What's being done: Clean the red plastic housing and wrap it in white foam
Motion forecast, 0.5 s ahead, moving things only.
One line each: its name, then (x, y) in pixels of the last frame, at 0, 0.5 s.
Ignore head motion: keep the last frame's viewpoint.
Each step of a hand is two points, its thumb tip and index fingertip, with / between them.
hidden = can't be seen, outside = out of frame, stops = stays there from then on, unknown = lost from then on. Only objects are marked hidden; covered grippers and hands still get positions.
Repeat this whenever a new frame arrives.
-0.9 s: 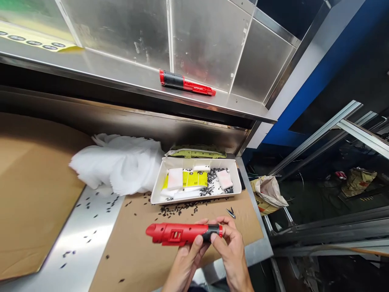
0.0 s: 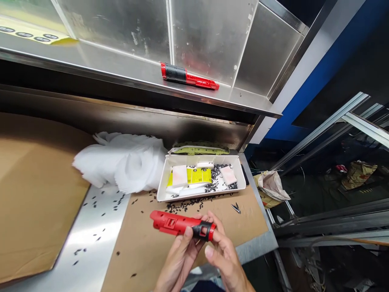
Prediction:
right hand: (206, 252)/(196, 228) (213, 253)/(205, 234)

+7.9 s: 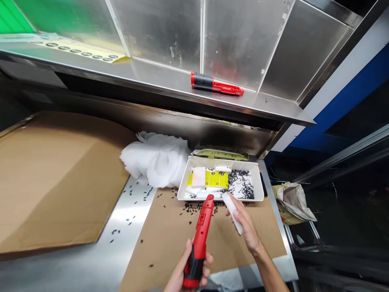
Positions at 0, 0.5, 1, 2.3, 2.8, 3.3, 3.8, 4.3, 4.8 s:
red and black plastic housing: (200, 241) (213, 249) (214, 254) (208, 249) (210, 247) (207, 245) (205, 243) (209, 248) (213, 252)
pinkish-white sponge pad: (232, 213) (226, 222) (214, 255) (217, 230) (212, 246) (226, 217) (228, 229) (230, 236) (232, 232)
left hand: (196, 240)/(209, 253) (210, 252)/(214, 260) (206, 247)/(212, 263) (202, 249)/(209, 257) (209, 240)/(209, 258) unknown
right hand: (235, 210)/(228, 196) (224, 233)/(219, 220) (218, 254)/(208, 241) (217, 242)/(210, 228) (217, 244)/(211, 228) (223, 236)/(219, 222) (228, 236)/(221, 222) (228, 237)/(221, 225) (231, 242)/(225, 232)

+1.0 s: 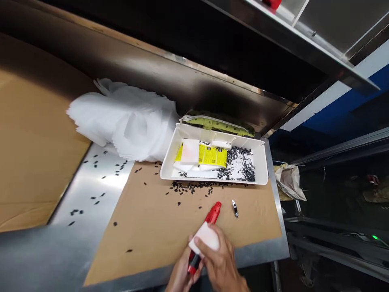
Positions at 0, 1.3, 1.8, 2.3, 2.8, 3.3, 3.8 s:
red and black plastic housing: (205, 236) (199, 230) (201, 231) (197, 227) (194, 224) (199, 231) (204, 233)
pinkish-white sponge pad: (205, 239) (210, 213) (203, 230) (221, 199) (222, 211) (224, 218) (226, 214)
right hand: (210, 237)/(199, 224) (209, 226)/(201, 211) (208, 227)/(203, 210) (216, 219)/(212, 204) (222, 218)/(215, 203) (222, 219)/(215, 206) (226, 225)/(219, 213)

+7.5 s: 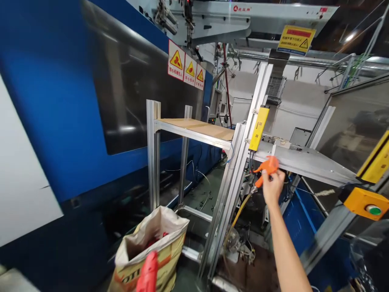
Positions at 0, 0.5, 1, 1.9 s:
red and black plastic housing: hidden (199, 245) (211, 244) (206, 249)
orange air blow gun: (268, 168) hidden hidden (248, 289)

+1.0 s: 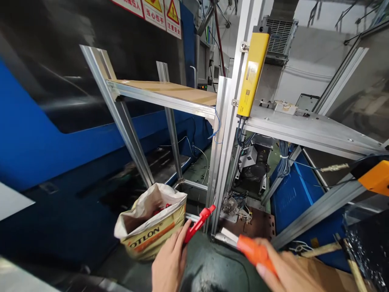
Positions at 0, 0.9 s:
red and black plastic housing: (196, 226) (187, 235)

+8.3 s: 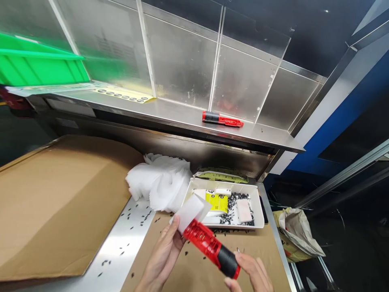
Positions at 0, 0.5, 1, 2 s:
red and black plastic housing: hidden hidden (210, 244) (202, 248)
white foam sleeve: (191, 212) (191, 212) (191, 224) (189, 241)
left hand: (182, 214)/(187, 212) (187, 232)/(196, 215) (193, 238)/(196, 221) (190, 251)/(199, 233)

